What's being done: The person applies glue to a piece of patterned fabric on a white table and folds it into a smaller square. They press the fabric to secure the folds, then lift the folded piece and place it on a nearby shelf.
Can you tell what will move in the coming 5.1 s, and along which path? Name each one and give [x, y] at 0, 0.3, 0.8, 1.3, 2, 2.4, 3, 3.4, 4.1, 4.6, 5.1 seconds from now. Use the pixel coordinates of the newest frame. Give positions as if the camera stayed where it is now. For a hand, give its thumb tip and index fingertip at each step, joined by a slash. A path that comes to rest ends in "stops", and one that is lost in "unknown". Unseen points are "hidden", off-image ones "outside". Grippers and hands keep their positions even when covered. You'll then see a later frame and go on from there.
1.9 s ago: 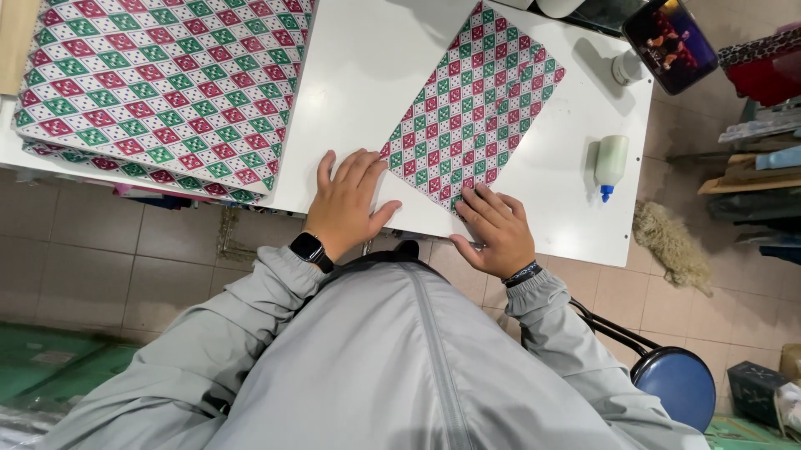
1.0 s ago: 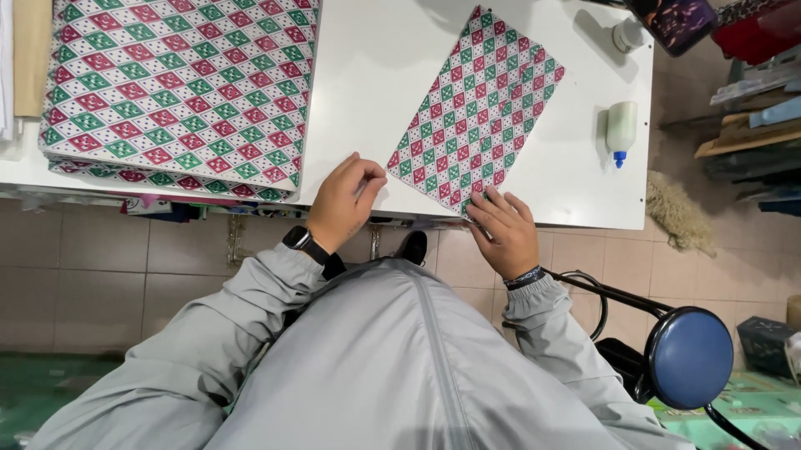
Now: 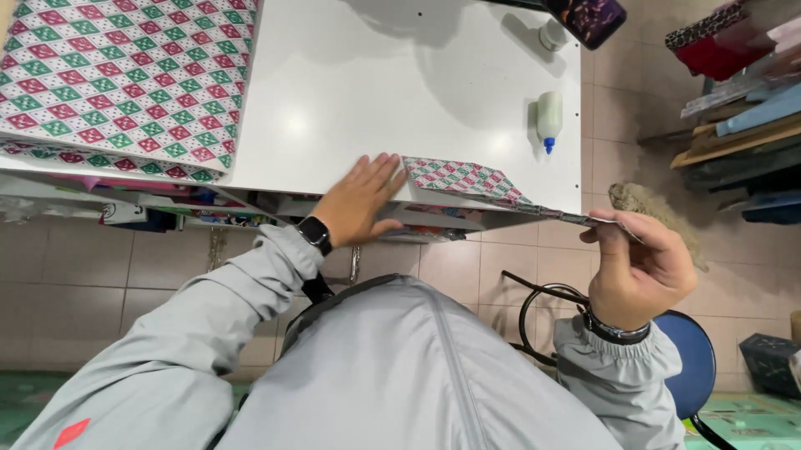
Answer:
red and green diamond-patterned paper bag: [494, 190] [532, 219] [544, 255] [550, 261] [589, 232] [576, 261] [543, 287] [437, 322] [252, 429] [256, 381] [213, 325]
left hand: [406, 225]/[410, 168] [372, 139]/[317, 91] [353, 151]/[316, 105] [372, 218]/[377, 195] [432, 293]/[443, 282] [367, 131]/[329, 74] [413, 280]/[408, 286] [347, 278]/[380, 311] [291, 344]/[287, 368] [252, 349]/[256, 349] [153, 348]/[157, 352]
right hand: [609, 216]/[617, 220] [648, 265]/[656, 265] [645, 296]/[653, 293] [655, 310]/[665, 301] [697, 303]/[703, 294] [715, 317]/[724, 310] [662, 291]/[664, 284] [500, 331]/[499, 319] outside outside [293, 264]/[302, 256]

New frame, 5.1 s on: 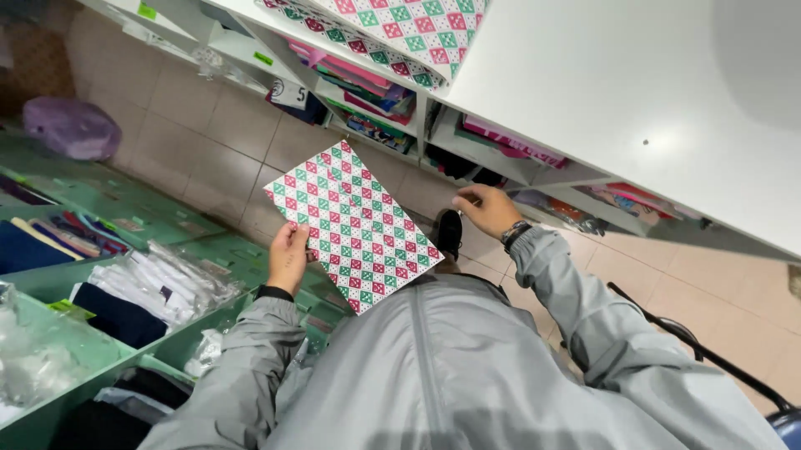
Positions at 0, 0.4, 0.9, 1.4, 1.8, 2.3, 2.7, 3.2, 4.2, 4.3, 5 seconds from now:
red and green diamond-patterned paper bag: [353, 225] [313, 256] [293, 264] [265, 256] [259, 224] [277, 159] [329, 65] [558, 93] hidden hidden [596, 143]
bunch of red and green diamond-patterned paper bags: hidden hidden hidden hidden hidden [465, 201] [590, 178] [771, 15] [615, 55] [612, 58] [612, 27]
left hand: [305, 227]/[306, 230] [272, 282]/[273, 287] [252, 294]/[254, 298] [241, 284]/[241, 291] [235, 257]/[237, 269] [233, 163]/[238, 173] [249, 37]/[251, 63] [510, 34]/[490, 14] [551, 107]/[538, 125] [546, 107]/[532, 123] [540, 55]/[537, 73]
right hand: [454, 198]/[459, 193] [429, 143]/[440, 127] [426, 117]/[445, 117] [438, 110]/[447, 107] [461, 135]/[457, 147] [521, 210]/[525, 237] [736, 277]/[716, 255] outside/[797, 179] [621, 163]/[606, 175] [615, 167]/[599, 176] [582, 196]/[568, 202]

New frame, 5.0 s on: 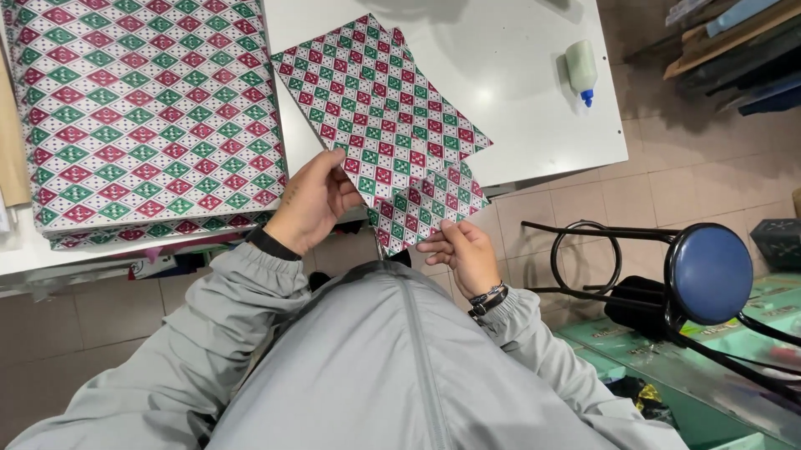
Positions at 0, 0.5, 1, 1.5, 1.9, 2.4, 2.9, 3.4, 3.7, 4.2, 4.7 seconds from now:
red and green diamond-patterned paper bag: [423, 194] [398, 211] [398, 211] hidden hidden hidden hidden hidden hidden hidden hidden
bunch of red and green diamond-patterned paper bags: [376, 110] [394, 102] [377, 100] [382, 133] [384, 134] [423, 115] [455, 128] [441, 139] [425, 163] [379, 280] [368, 277]
left hand: [340, 154]/[347, 167] [379, 140]/[375, 159] [355, 142]/[352, 151] [371, 190]/[363, 198] [367, 192]/[355, 209] [351, 126]/[292, 79] [382, 128]/[355, 85] [349, 144]/[331, 110] [319, 171]/[320, 145] [269, 277]/[283, 262] [207, 355]/[220, 356]
right hand: [444, 222]/[438, 232] [461, 175]/[454, 180] [464, 185]/[449, 190] [456, 207]/[450, 208] [452, 213]/[441, 213] [506, 196]/[501, 178] [528, 156]/[554, 132] [512, 157]/[524, 131] [506, 180]/[507, 159] [456, 271]/[452, 266] [406, 310]/[406, 312]

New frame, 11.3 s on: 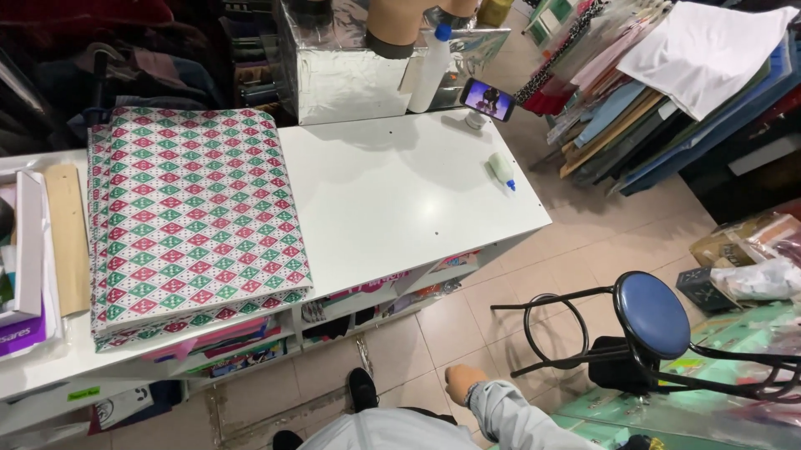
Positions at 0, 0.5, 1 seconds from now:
small thin metal blade: hidden [255, 386] [340, 358]
right hand: [448, 386]/[451, 382] [325, 363]/[313, 348] [332, 366]/[325, 355]

